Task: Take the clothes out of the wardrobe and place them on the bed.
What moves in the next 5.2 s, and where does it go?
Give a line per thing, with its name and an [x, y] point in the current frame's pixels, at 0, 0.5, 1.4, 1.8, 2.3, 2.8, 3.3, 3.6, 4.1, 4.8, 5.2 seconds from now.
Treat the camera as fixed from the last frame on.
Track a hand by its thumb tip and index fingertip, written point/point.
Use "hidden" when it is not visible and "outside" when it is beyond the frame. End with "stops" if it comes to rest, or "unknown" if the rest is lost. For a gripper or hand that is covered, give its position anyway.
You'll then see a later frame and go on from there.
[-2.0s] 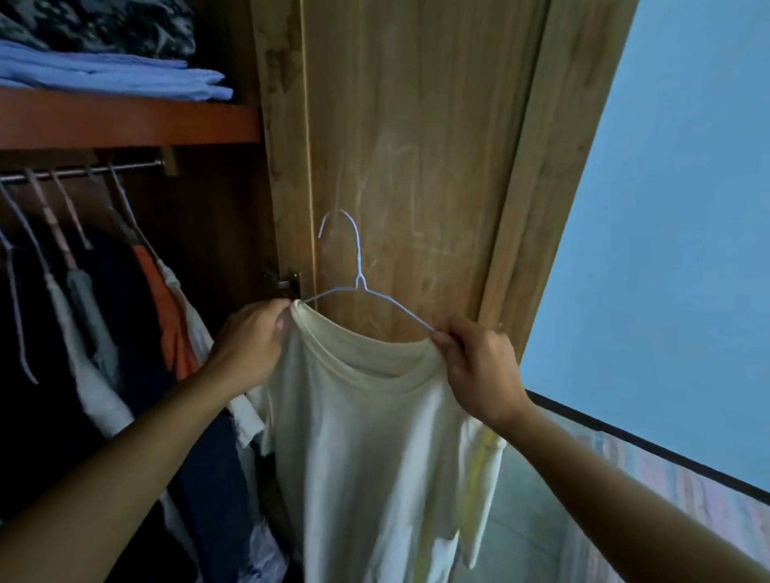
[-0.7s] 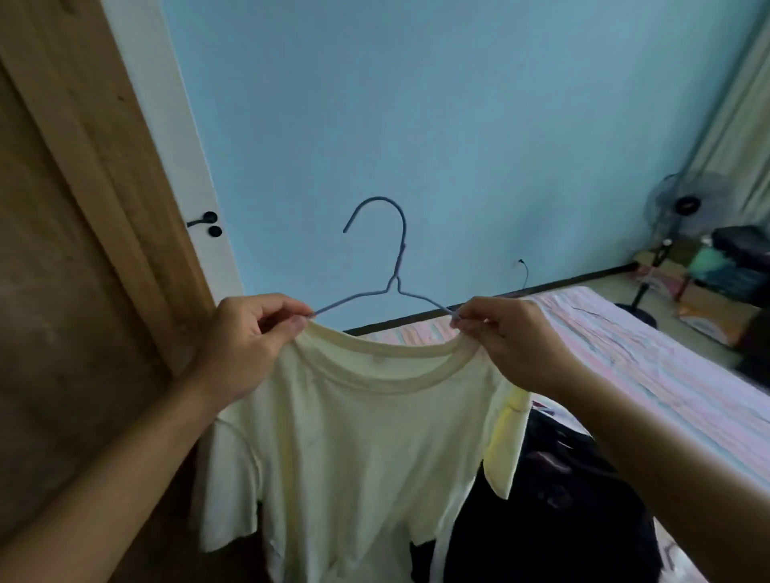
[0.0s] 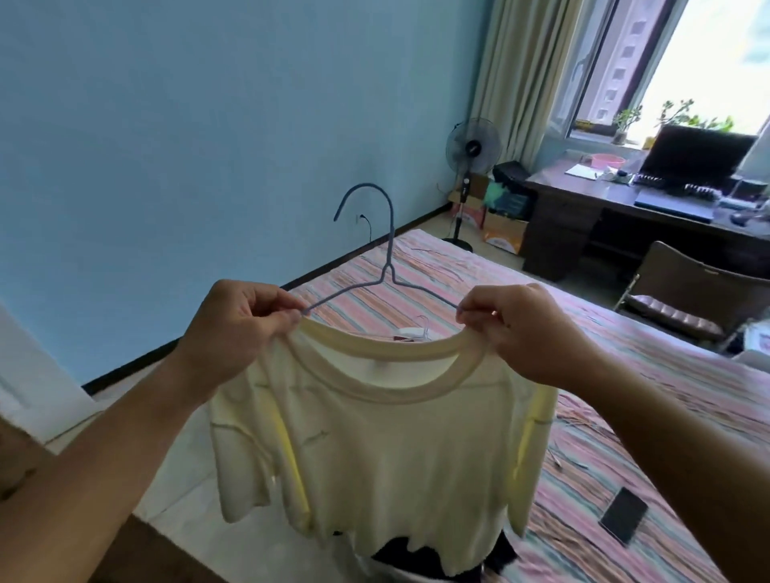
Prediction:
pale yellow T-shirt on wire hanger: [391, 463] [438, 450] [433, 408] [425, 418] [421, 429] [410, 434] stops
left hand: [297, 313]/[307, 310] [379, 320]/[387, 321] [400, 320]/[402, 322] [395, 334]/[396, 336] [413, 356]/[397, 338] [410, 345]/[399, 328] [374, 338]/[360, 325] [304, 376]/[281, 353] [115, 481]/[84, 433] outside unknown
right hand: [464, 314]/[453, 322] [507, 330]/[499, 338] [471, 329]/[469, 335] [458, 341]/[456, 344] [432, 359]/[447, 346] [430, 352]/[437, 340] [387, 335]/[383, 317] [340, 356]/[330, 330] [182, 453]/[152, 398] outside outside

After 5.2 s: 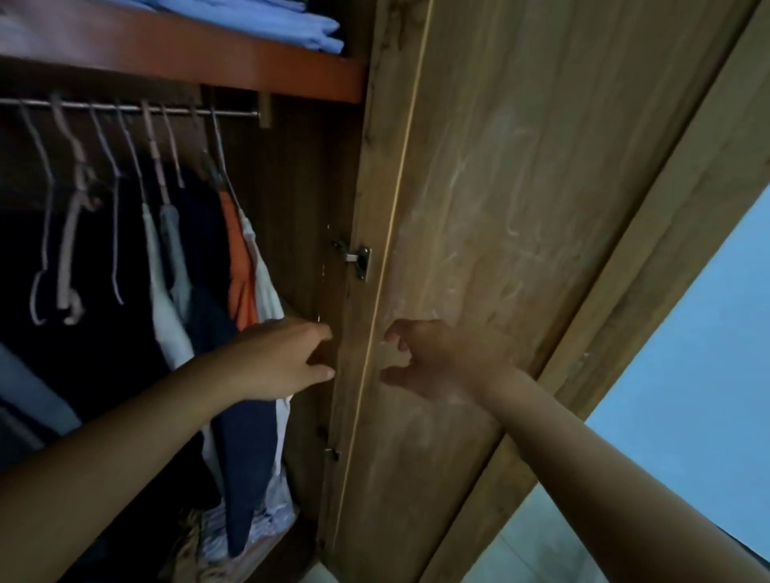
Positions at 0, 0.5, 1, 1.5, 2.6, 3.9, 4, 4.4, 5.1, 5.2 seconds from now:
white T-shirt with orange square on wire hanger: [269, 307] [269, 307] [263, 323] [275, 301] [306, 382] outside outside outside outside outside
left hand: [338, 367]/[337, 336] [236, 280]/[223, 267] [222, 252]/[211, 232] [202, 241]/[198, 228] [245, 249]/[238, 205] [572, 375]/[590, 384] [597, 389]/[611, 396] [713, 484]/[726, 493] outside outside
right hand: [375, 369]/[378, 334] [277, 279]/[281, 286] [236, 234]/[244, 224] [244, 204]/[262, 204] [370, 273]/[365, 282] outside outside outside unknown

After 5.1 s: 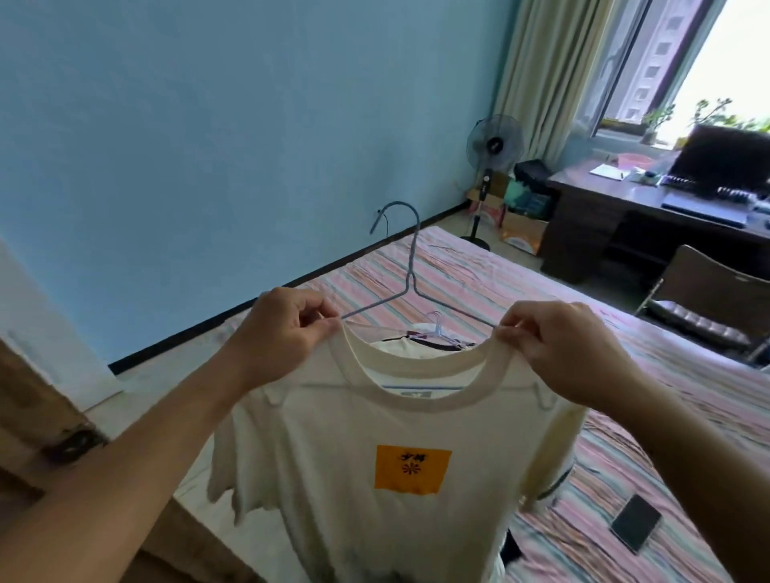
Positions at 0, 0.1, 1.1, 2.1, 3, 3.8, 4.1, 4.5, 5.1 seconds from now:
white T-shirt with orange square on wire hanger: [403, 505] [416, 498] [442, 399] [432, 420] [405, 394] stops
left hand: [340, 321]/[337, 330] [362, 319]/[364, 324] [408, 314]/[412, 315] [416, 351]/[407, 330] [387, 325]/[370, 300] [201, 380]/[163, 317] [85, 451]/[17, 382] outside unknown
right hand: [501, 324]/[494, 334] [513, 330]/[510, 338] [489, 326]/[485, 328] [451, 358]/[462, 340] [403, 313]/[400, 295] [194, 376]/[166, 327] [79, 424]/[20, 373] outside unknown

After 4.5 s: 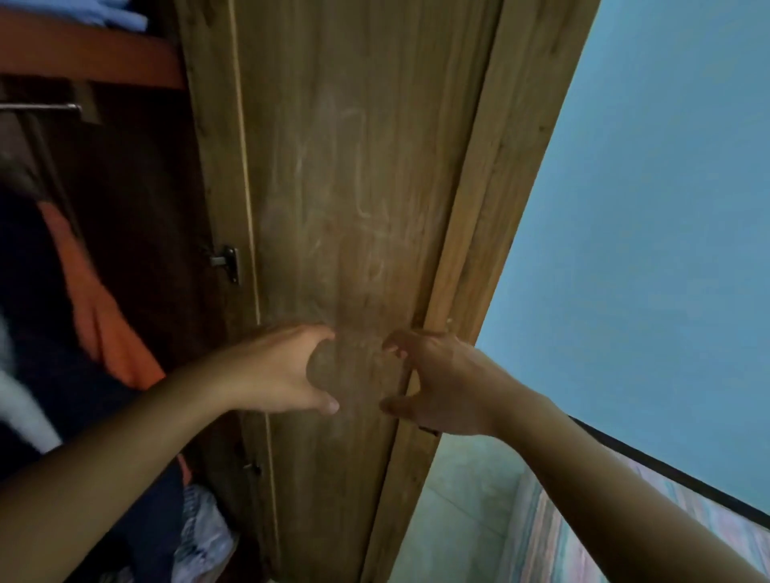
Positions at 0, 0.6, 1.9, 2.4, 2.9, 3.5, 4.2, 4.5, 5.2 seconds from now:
orange T-shirt on clear plastic hanger: [108, 331] [108, 331] [113, 320] [127, 305] [203, 384] [328, 479] [551, 579] outside outside
left hand: [346, 406]/[340, 323] [129, 356]/[124, 273] [12, 257]/outside [36, 247]/[12, 198] [73, 268]/[71, 221] [266, 325]/[282, 323] [542, 386]/[554, 387] [636, 466]/[648, 452] outside
right hand: [377, 395]/[374, 338] [185, 347]/[195, 300] [47, 232]/[73, 230] [115, 226]/[130, 235] [222, 274]/[232, 268] [440, 353]/[437, 366] outside outside unknown

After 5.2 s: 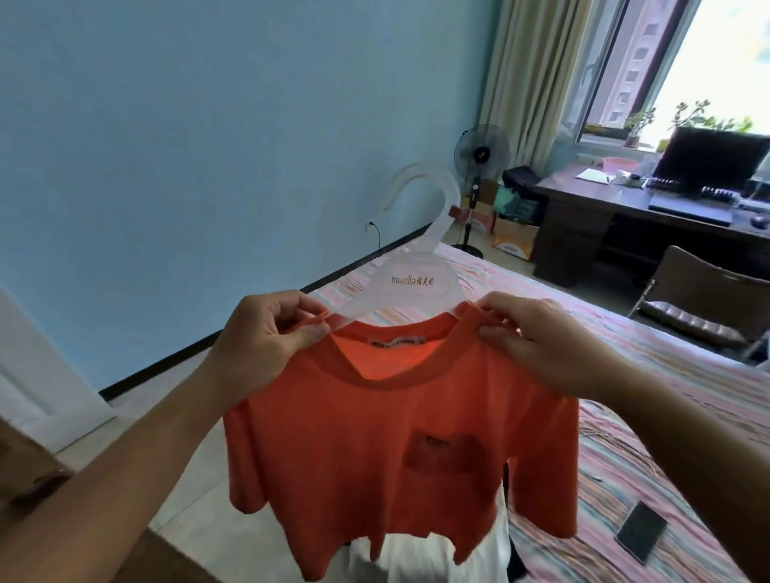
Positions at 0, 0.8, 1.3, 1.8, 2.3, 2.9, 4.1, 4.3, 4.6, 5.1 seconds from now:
orange T-shirt on clear plastic hanger: [391, 457] [435, 434] [429, 425] [422, 443] stops
left hand: [328, 327]/[334, 318] [412, 342]/[409, 338] [403, 340]/[402, 340] [405, 373]/[403, 343] [409, 359]/[402, 335] [343, 360]/[330, 337] outside unknown
right hand: [479, 327]/[466, 323] [491, 350]/[492, 350] [454, 350]/[457, 341] [452, 377]/[452, 359] [438, 368]/[444, 345] [373, 354]/[372, 336] outside unknown

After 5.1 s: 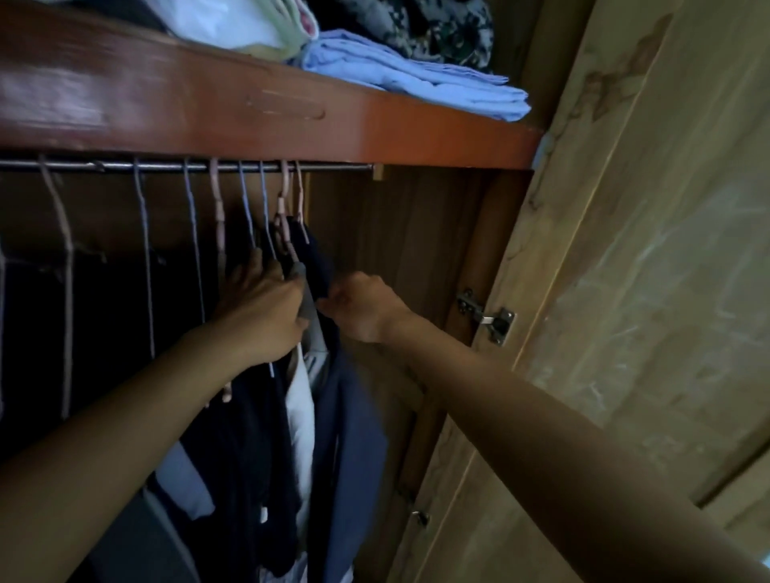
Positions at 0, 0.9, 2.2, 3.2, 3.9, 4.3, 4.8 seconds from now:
navy and gray zip jacket on pink hanger: [346, 433] [374, 407] [535, 539] outside outside outside outside
left hand: [310, 311]/[299, 264] [328, 305]/[306, 266] [514, 357]/[514, 326] outside outside outside outside
right hand: [318, 298]/[333, 315] [355, 258]/[362, 265] [732, 466]/[720, 466] unknown

